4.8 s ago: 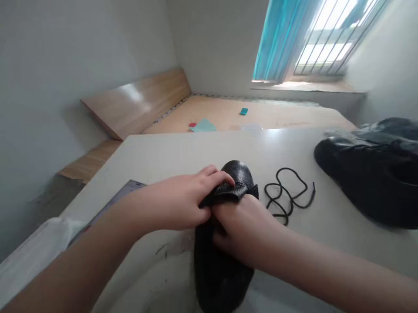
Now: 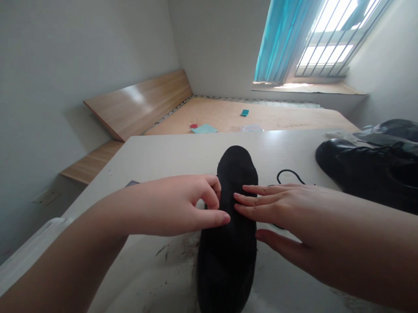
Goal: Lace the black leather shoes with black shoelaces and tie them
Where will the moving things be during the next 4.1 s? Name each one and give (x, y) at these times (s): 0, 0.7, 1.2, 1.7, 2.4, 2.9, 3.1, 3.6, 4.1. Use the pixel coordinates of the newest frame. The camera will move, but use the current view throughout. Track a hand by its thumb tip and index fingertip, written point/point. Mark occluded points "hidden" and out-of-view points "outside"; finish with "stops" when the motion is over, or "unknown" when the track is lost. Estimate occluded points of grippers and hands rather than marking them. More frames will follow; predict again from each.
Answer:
black insole: (234, 202) (239, 190) (236, 204) (235, 204) (233, 207) (231, 255) stops
black shoelace: (287, 177) (287, 177) (287, 177) (287, 177) (271, 175) hidden (269, 159) (261, 154) (269, 160)
left hand: (229, 220)/(203, 232) (233, 209)/(237, 211) (231, 244)/(221, 246) outside/(252, 218) outside/(242, 197) (284, 215)/(282, 228) (236, 138)/(230, 181) (218, 116)/(219, 155) (273, 171)/(327, 186)
right hand: (257, 222)/(229, 212) (265, 210)/(239, 214) (278, 194)/(249, 190) (276, 201)/(264, 179) (265, 147)/(265, 155) unknown

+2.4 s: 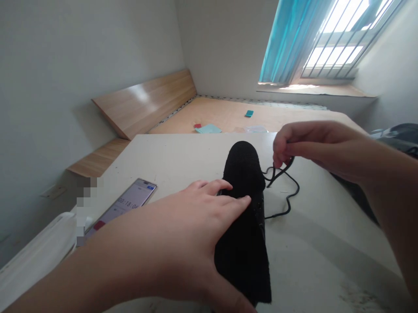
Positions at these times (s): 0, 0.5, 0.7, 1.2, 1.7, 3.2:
black insole: (245, 209) (248, 258) stops
black shoelace: (283, 178) (321, 204) (286, 163) (279, 158) (290, 166) (236, 190)
left hand: outside/(251, 200) (303, 219)/(299, 232) (254, 141)/(246, 184) (236, 119)/(235, 158) (297, 176)/(353, 193) (229, 185)/(218, 197)

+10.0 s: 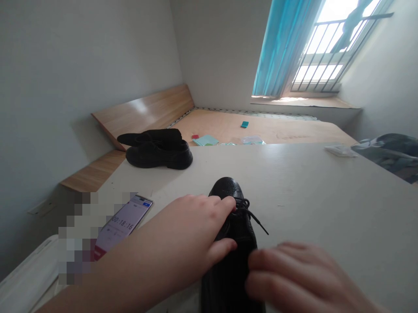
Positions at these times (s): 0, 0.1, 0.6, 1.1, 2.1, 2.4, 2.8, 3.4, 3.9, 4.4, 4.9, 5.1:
black leather shoe: (235, 252) (236, 253) (237, 245) (237, 245) (235, 253) (235, 255) (235, 254) (235, 262) (233, 255) (236, 266) (237, 259) (237, 259)
black shoelace: (246, 209) (246, 209) (254, 210) (269, 205) (250, 213) (249, 205) (250, 206) (237, 225) (257, 241) (265, 246) (276, 255) (268, 239)
left hand: (232, 241)/(233, 211) (234, 240)/(233, 215) (237, 221)/(237, 223) (232, 221)/(234, 224) (241, 227)/(242, 227) (237, 217)/(233, 219) (232, 205)/(235, 216) (247, 231)/(234, 239) (244, 168)/(210, 206) (244, 242)/(237, 228) (221, 237)/(227, 228) (219, 237)/(218, 233)
right hand: (256, 283)/(244, 285) (259, 221)/(255, 211) (277, 207)/(276, 235) (318, 173)/(336, 208) (254, 222)/(243, 208) (253, 226)/(243, 207) (254, 230)/(241, 208) (253, 230)/(240, 211) (257, 253)/(278, 263) (264, 224)/(247, 215) (249, 240)/(247, 232) (254, 231)/(258, 236)

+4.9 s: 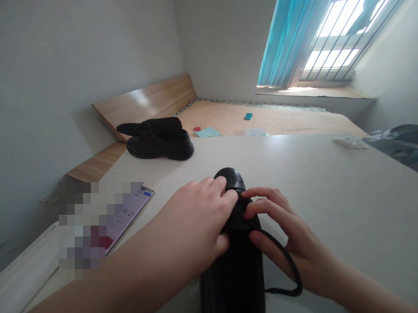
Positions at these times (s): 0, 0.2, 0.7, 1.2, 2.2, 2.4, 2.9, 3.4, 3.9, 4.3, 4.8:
black leather shoe: (236, 248) (236, 248) (237, 249) (236, 257) (234, 245) (234, 245) (235, 256) (237, 256) (252, 257) (245, 252) (240, 259)
black shoelace: (278, 245) (270, 229) (270, 227) (265, 229) (257, 199) (254, 202) (257, 215) (263, 209) (194, 229) (240, 232) (260, 203)
left hand: (221, 226)/(227, 218) (218, 226)/(218, 222) (228, 225)/(228, 218) (244, 236)/(231, 227) (230, 200)/(251, 200) (220, 179)/(233, 178) (259, 223)/(261, 216) (268, 213)/(260, 230) unknown
right hand: (249, 229)/(248, 222) (255, 221)/(259, 226) (256, 218)/(263, 227) (252, 225)/(253, 225) (309, 184)/(301, 187) (280, 193)/(277, 192) (288, 237)/(267, 234) (259, 202)/(250, 202) (258, 205)/(254, 212) (273, 216)/(269, 227) (302, 193)/(295, 219)

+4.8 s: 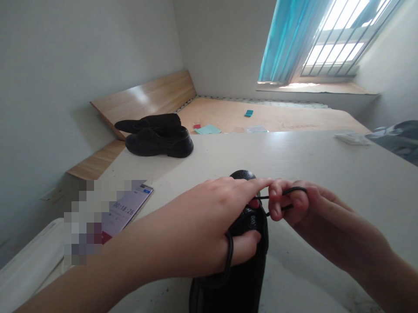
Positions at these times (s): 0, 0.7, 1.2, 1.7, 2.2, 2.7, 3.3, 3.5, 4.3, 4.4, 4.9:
black leather shoe: (240, 256) (237, 251) (234, 250) stops
black shoelace: (261, 199) (258, 194) (248, 200) (243, 200) (242, 196) (243, 201) (247, 195) (246, 194) (250, 190) (250, 188) (255, 196)
left hand: (258, 241)/(276, 189) (254, 225)/(262, 199) (239, 229)/(235, 201) (216, 196)/(218, 200) (220, 187)/(221, 194) (226, 198)/(234, 202) (224, 194)/(243, 195) (233, 187)/(237, 189) (238, 184)/(264, 194) (239, 182)/(263, 193) (245, 192)/(272, 204)
right hand: (306, 188)/(298, 215) (270, 192)/(277, 195) (264, 199)/(264, 206) (266, 208)/(250, 205) (266, 208)/(251, 207) (266, 209)/(249, 208) (264, 207)/(250, 209) (264, 208)/(250, 208) (262, 208)/(253, 212) (263, 208)/(254, 212) (264, 209)/(263, 221)

